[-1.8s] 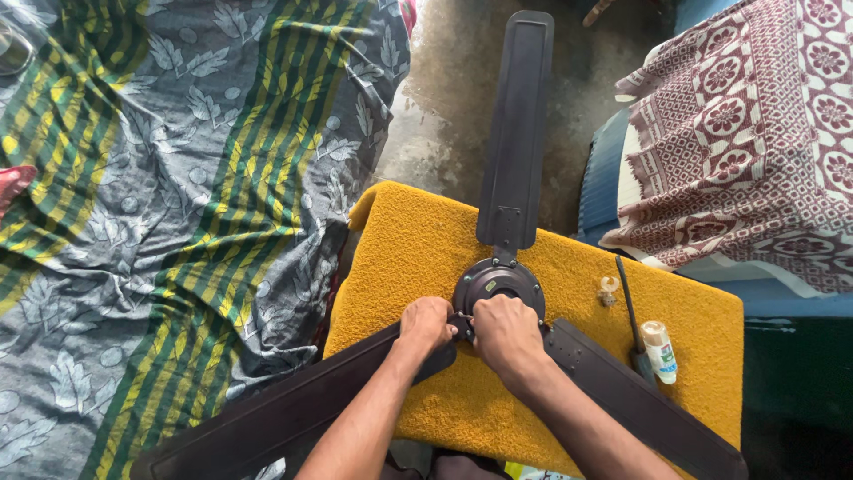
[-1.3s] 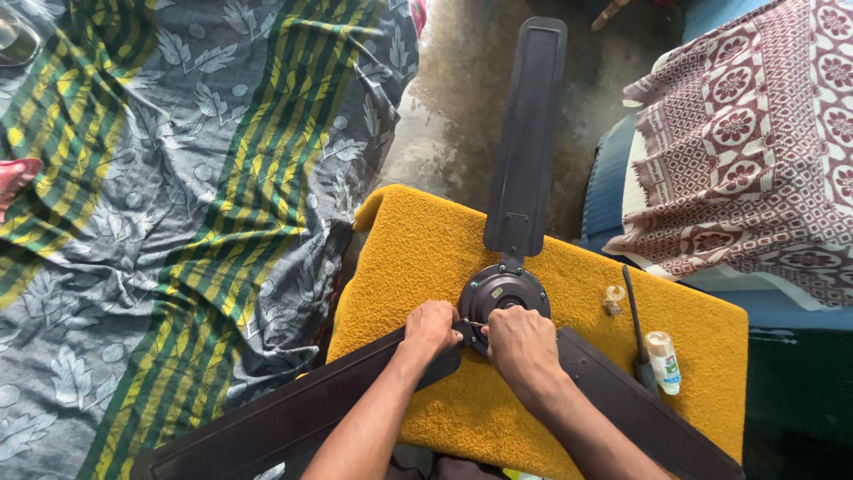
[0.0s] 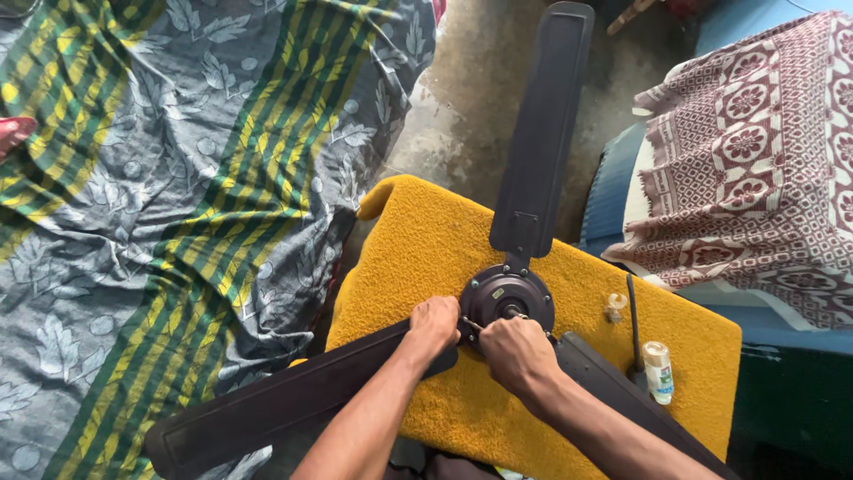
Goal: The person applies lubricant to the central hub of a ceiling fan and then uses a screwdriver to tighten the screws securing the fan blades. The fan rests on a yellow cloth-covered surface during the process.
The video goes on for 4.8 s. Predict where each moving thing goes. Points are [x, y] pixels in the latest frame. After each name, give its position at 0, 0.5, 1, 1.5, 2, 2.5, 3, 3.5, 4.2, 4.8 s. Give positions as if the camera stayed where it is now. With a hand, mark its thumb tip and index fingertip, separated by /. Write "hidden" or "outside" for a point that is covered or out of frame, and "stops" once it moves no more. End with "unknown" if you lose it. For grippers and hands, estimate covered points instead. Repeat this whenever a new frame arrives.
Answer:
dark three-blade ceiling fan: [507, 305] [503, 302] [504, 304] [502, 306] [504, 307] [502, 307] [501, 306] [501, 306] [492, 317] [512, 321]
green-handled screwdriver: [477, 328] [482, 324] [487, 327] [486, 329] [484, 328] [480, 328] [483, 329] [486, 328] [565, 347] [587, 311]
left hand: [454, 330]/[449, 315] [452, 334]/[449, 318] [448, 332]/[445, 317] [451, 334]/[446, 316] [454, 336]/[447, 320] [452, 338]/[446, 322] [452, 336]/[446, 319] [450, 337]/[445, 320] [439, 335]/[435, 315] [537, 333]/[472, 273]
right hand: [505, 351]/[504, 349] [506, 340]/[510, 337] [493, 339]/[511, 345] [498, 341]/[497, 338] [487, 332]/[504, 342] [498, 341]/[493, 337] [484, 336]/[505, 344] [486, 335]/[506, 346] [558, 354]/[569, 345] [578, 307]/[587, 303]

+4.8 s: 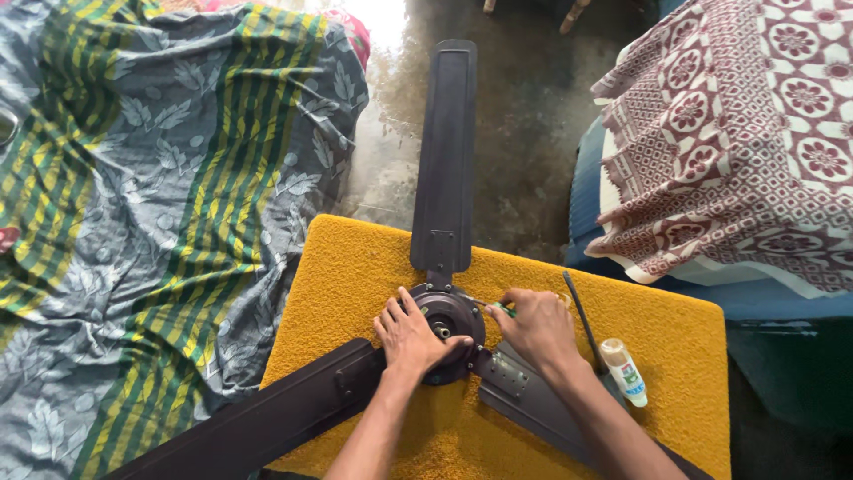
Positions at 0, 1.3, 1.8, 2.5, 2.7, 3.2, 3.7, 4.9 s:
green-handled screwdriver: [500, 309] [480, 282] [482, 280] [472, 280] [468, 280] [466, 269] [450, 289] [476, 284]
right hand: [487, 307]/[502, 301] [470, 284]/[485, 279] [470, 285]/[485, 278] [474, 288]/[492, 285] [488, 285]/[488, 290] [483, 281]/[490, 273] [466, 302]/[473, 304] [493, 288]/[494, 288]

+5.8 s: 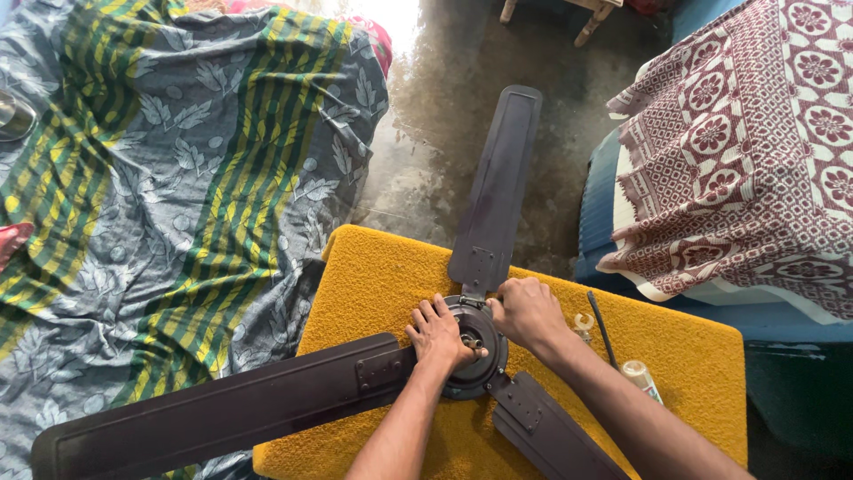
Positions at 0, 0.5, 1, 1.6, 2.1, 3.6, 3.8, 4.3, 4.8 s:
green-handled screwdriver: [490, 301] [487, 300] [467, 292] [478, 300] stops
right hand: [490, 302]/[501, 294] [488, 298]/[504, 301] [475, 289]/[485, 282] [480, 301]/[498, 294] [482, 292]/[504, 291] stops

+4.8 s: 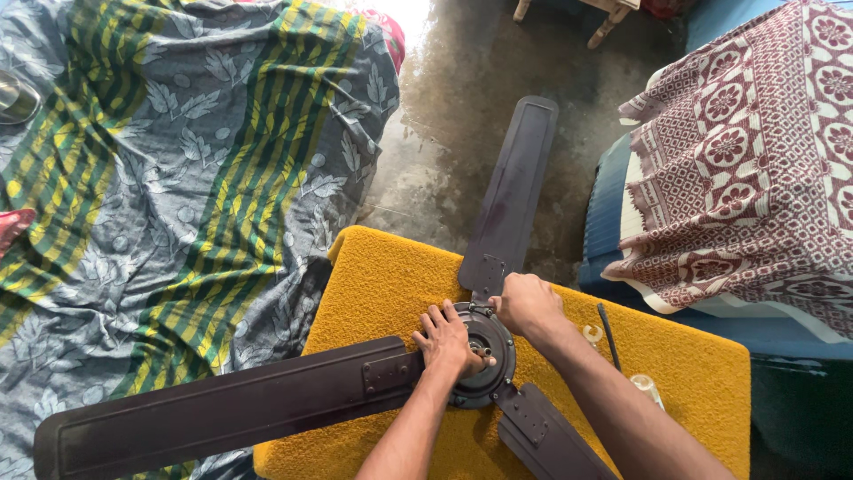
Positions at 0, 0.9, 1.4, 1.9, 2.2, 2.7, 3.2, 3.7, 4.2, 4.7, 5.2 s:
left hand: [492, 367]/[443, 300] [494, 366]/[442, 299] [492, 363]/[440, 301] [493, 362]/[441, 300] [493, 363]/[441, 297] [492, 363]/[437, 298] [493, 364]/[438, 299] [493, 362]/[438, 297] [492, 360]/[437, 297] [492, 359]/[436, 296] [485, 348]/[443, 292]
right hand: [490, 301]/[511, 303] [487, 304]/[505, 301] [487, 306]/[500, 302] [501, 309]/[511, 301] [489, 301]/[491, 290] [536, 262]/[516, 289] [524, 263]/[518, 303] [526, 263]/[513, 300] [505, 264]/[501, 298] [505, 255]/[503, 286] [450, 273]/[460, 302]

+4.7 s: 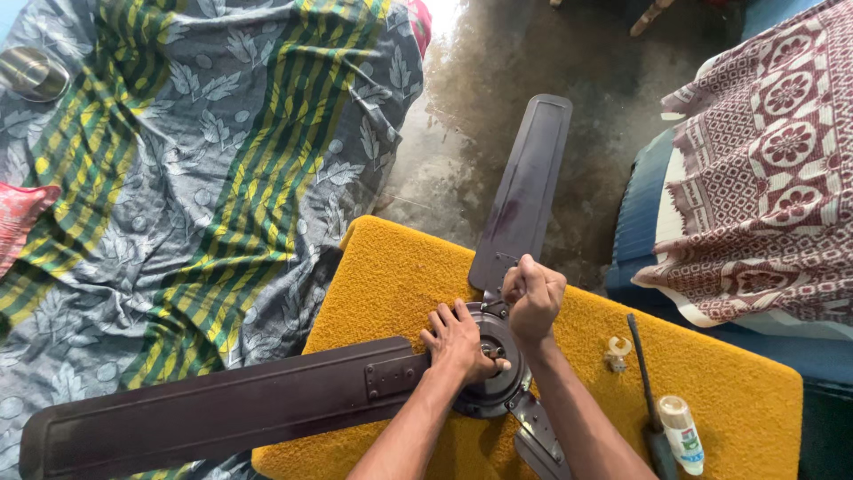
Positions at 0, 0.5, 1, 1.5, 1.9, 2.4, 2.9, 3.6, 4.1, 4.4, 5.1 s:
green-handled screwdriver: [505, 299] [509, 303] [512, 306] [525, 302] [524, 307] [509, 312] [514, 311] [572, 376] [539, 366] hidden hidden
left hand: [508, 369]/[452, 297] [501, 358]/[461, 294] [504, 378]/[455, 300] [505, 376]/[456, 299] [504, 374]/[455, 299] [504, 375]/[455, 298] [505, 372]/[455, 297] [499, 385]/[459, 318] [475, 395]/[439, 352] [511, 393]/[460, 311] [512, 383]/[480, 300]
right hand: [529, 259]/[526, 293] [468, 275]/[477, 307] [515, 281]/[523, 290] [517, 304]/[525, 298] [518, 318]/[512, 299] [508, 309]/[516, 306] [519, 308]/[523, 307] [581, 383]/[586, 369] [542, 370]/[544, 359] [527, 341]/[529, 334] [505, 319]/[507, 319]

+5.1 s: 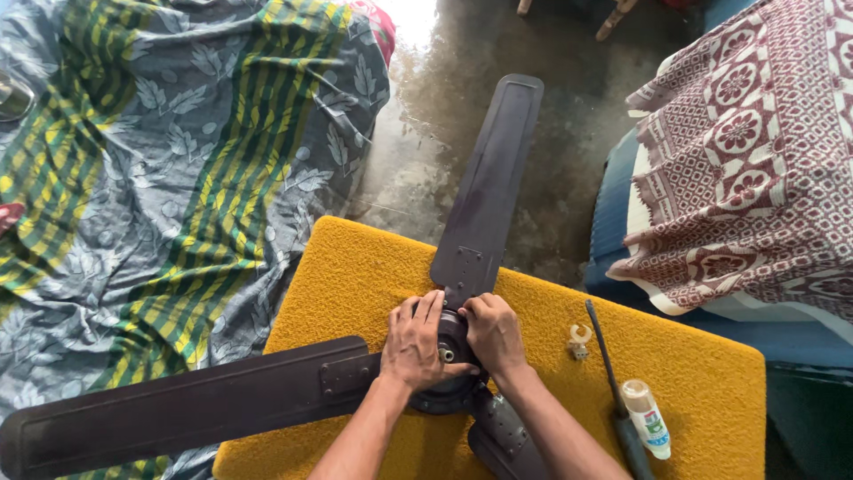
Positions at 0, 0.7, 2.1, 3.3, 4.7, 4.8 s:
green-handled screwdriver: hidden [519, 391] [534, 363] [503, 310] [496, 303] [494, 300]
left hand: [471, 372]/[438, 292] [473, 386]/[435, 295] [468, 382]/[418, 300] stops
right hand: [463, 309]/[465, 309] [531, 403]/[547, 388] [541, 362]/[549, 359] [496, 311]/[503, 306] [497, 306]/[512, 308] [508, 304]/[505, 302]

